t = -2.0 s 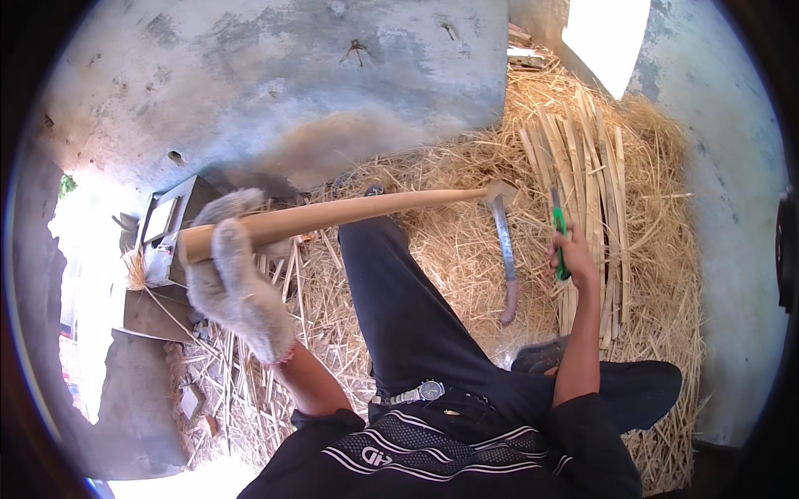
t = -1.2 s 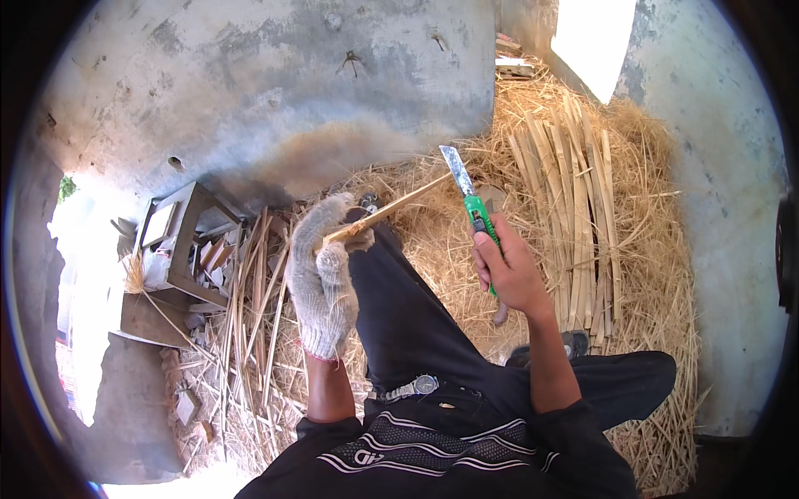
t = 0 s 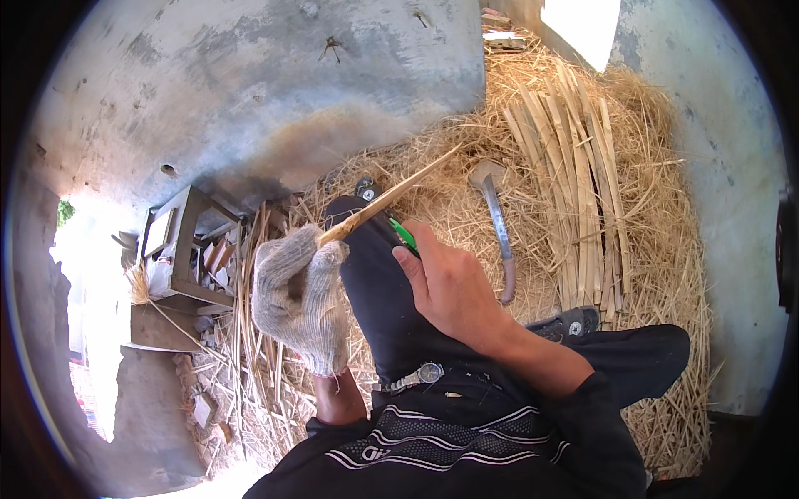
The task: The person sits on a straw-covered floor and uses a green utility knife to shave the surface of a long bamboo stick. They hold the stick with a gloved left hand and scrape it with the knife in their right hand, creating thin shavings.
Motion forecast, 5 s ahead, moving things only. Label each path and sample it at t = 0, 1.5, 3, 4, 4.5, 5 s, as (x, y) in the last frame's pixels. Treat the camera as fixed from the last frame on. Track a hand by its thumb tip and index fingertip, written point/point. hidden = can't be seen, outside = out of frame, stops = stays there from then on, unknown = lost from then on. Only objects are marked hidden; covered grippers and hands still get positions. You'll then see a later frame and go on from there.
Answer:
long bamboo stick: (381, 202) (401, 208) (427, 199) (395, 198) (402, 194) (391, 200)
green utility knife: (402, 233) (435, 224) (462, 218) (383, 228) (425, 201) (419, 215)
left hand: (336, 247)/(308, 236) (337, 265)/(310, 246) (356, 252)/(339, 218) (332, 233)/(302, 226) (354, 224)/(328, 218) (312, 237)/(289, 230)
right hand: (399, 258)/(408, 240) (438, 245)/(447, 237) (460, 224)/(466, 224) (387, 250)/(401, 247) (422, 218)/(434, 215) (419, 236)/(432, 234)

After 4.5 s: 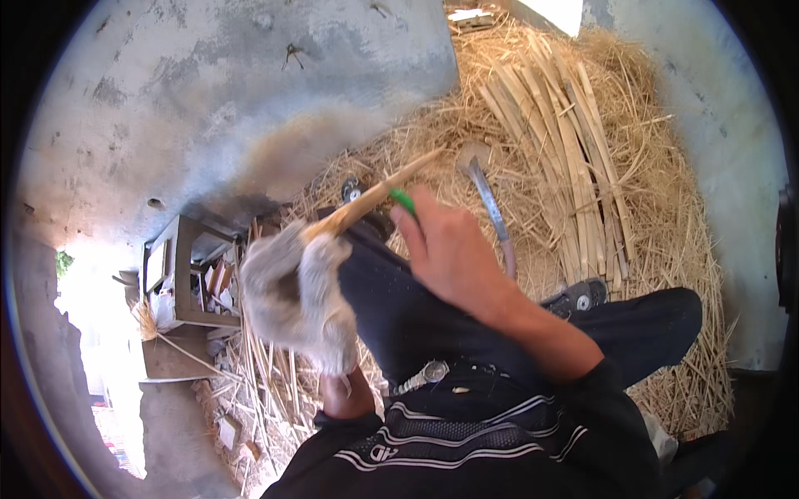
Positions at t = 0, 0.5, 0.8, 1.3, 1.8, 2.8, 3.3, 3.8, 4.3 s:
long bamboo stick: (368, 200) (357, 208) (362, 213) (362, 217) (361, 205) (351, 205) (361, 208) (360, 199) (360, 195)
green utility knife: (402, 200) (400, 214) (408, 207) (412, 203) (400, 195) (362, 235) (351, 251) (422, 199) (422, 191)
left hand: (322, 239)/(296, 237) (277, 262)/(258, 256) (287, 267)/(264, 263) (271, 279)/(261, 259) (256, 246)/(251, 231) (268, 242)/(253, 231) (275, 246)/(260, 235) (245, 238)/(249, 225) (245, 234)/(253, 223)
right hand: (400, 218)/(413, 213) (403, 236)/(417, 232) (411, 224)/(424, 223) (416, 220)/(429, 216) (402, 207)/(410, 203) (372, 257)/(389, 256) (355, 275)/(375, 265) (417, 211)/(427, 210) (423, 204)/(434, 207)

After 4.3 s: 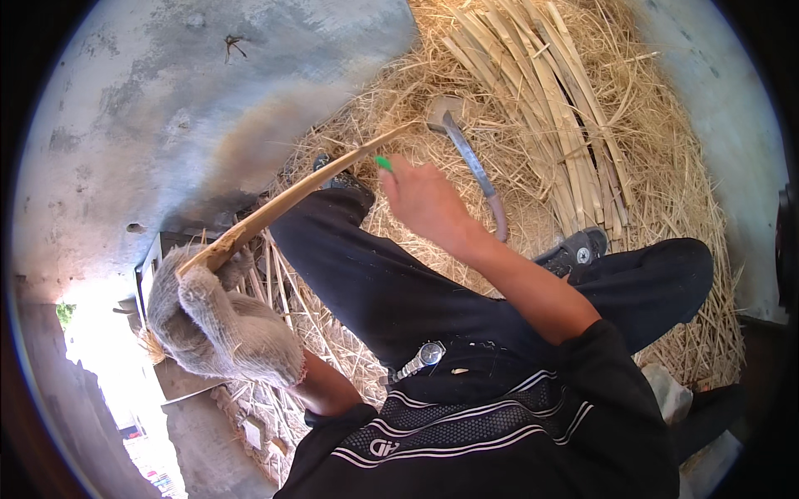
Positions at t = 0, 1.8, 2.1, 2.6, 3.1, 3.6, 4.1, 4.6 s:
long bamboo stick: (293, 195) (275, 211) (274, 207) (268, 186) (264, 196) (261, 188) (218, 230) (236, 234)
green utility knife: (382, 163) (346, 181) (371, 153) (461, 172) (373, 163) (377, 157) (348, 186) (387, 189)
left hand: (177, 276)/(188, 256) (154, 301)/(163, 278) (145, 299)/(163, 274) (135, 268)/(143, 255) (144, 274)/(142, 249) (133, 243)/(137, 231) (62, 271)/(67, 252) (87, 289)/(89, 271)
right hand: (386, 178)/(399, 178) (356, 194)/(365, 185) (382, 169)/(388, 167) (457, 180)/(462, 182) (375, 172)/(383, 170) (375, 174)/(385, 171) (348, 202)/(365, 199) (388, 196)/(401, 196)

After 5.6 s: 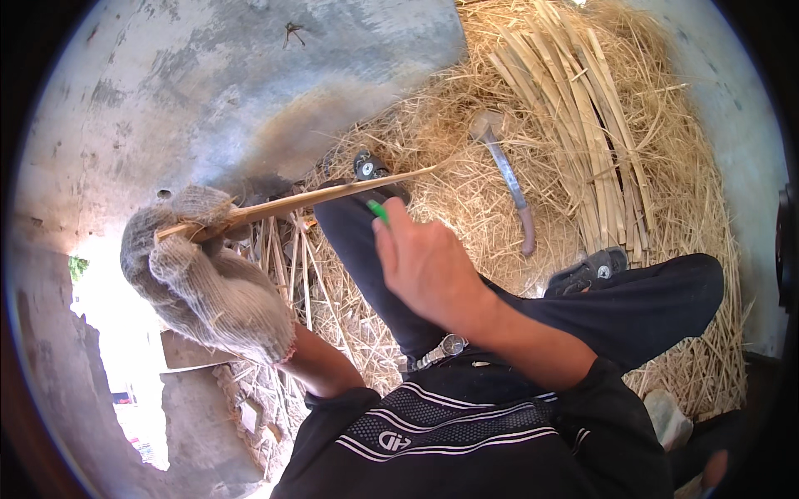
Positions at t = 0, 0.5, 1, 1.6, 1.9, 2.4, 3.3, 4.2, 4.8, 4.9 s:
long bamboo stick: (300, 201) (305, 221) (318, 208) (317, 194) (325, 203) (307, 208) (311, 241) (340, 230) (324, 223) (313, 224)
green utility knife: (377, 211) (389, 211) (360, 212) (401, 177) (484, 217) (357, 233) (373, 246) (403, 218) (379, 218) (421, 205)
left hand: (157, 250)/(160, 217) (171, 274)/(183, 241) (170, 263)/(180, 226) (160, 237)/(173, 213) (174, 249)/(184, 218) (171, 259)/(185, 236) (119, 319)/(136, 309) (138, 277)/(182, 327) (125, 283)/(171, 315) (119, 287)/(165, 298)
right hand: (377, 232)/(388, 225) (390, 233)/(401, 227) (362, 231)/(373, 218) (404, 187)/(415, 188) (479, 227)/(486, 225) (359, 253)/(371, 245) (375, 266)/(376, 244) (402, 238)/(415, 230) (383, 237)/(392, 224) (425, 217)/(433, 213)

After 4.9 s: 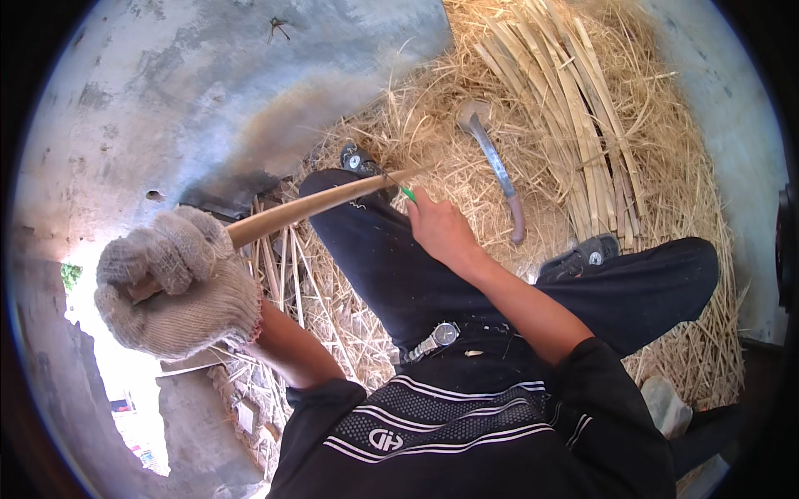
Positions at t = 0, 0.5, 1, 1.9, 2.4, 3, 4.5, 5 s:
long bamboo stick: (293, 211) (277, 192) (290, 187) (287, 163) (302, 153) (296, 146) (315, 134) (296, 141)
green utility knife: (407, 193) (353, 203) (410, 181) (384, 164) (428, 173) (426, 172) (425, 171) (421, 164)
left hand: (103, 281)/(148, 290) (96, 242)/(131, 268) (102, 245)/(144, 251) (95, 181)/(135, 210) (100, 162)/(135, 214) (92, 143)/(137, 167) (98, 129)/(143, 160) (100, 141)/(135, 171)
right hand: (411, 205)/(419, 201) (364, 221)/(366, 201) (410, 190)/(418, 191) (389, 175)/(399, 177) (421, 186)/(429, 183) (426, 168)/(421, 189) (417, 182)/(425, 180) (420, 171)/(429, 175)

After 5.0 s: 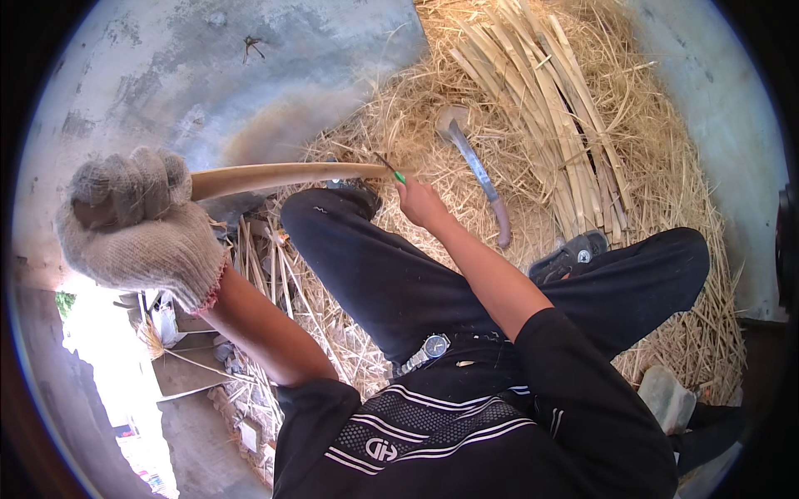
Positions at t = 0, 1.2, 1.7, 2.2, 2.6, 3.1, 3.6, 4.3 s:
long bamboo stick: (262, 176) (251, 178) (257, 188) (248, 181) (255, 140) (252, 124) (257, 125) (268, 109)
green utility knife: (399, 177) (414, 168) (443, 156) (506, 196) (372, 140) (367, 170) (485, 208) (365, 141)
left hand: (78, 193)/(113, 222) (77, 203)/(108, 231) (80, 227)/(107, 265) (84, 221)/(108, 239) (81, 158)/(109, 124) (84, 130)/(110, 98) (93, 116)/(118, 93) (156, 52)/(127, 61)
right hand: (399, 184)/(408, 187) (393, 172)/(397, 182) (425, 162)/(426, 170) (518, 206)/(522, 199) (355, 166)/(363, 148) (359, 183)/(362, 178) (482, 208)/(484, 208) (348, 149)/(365, 150)

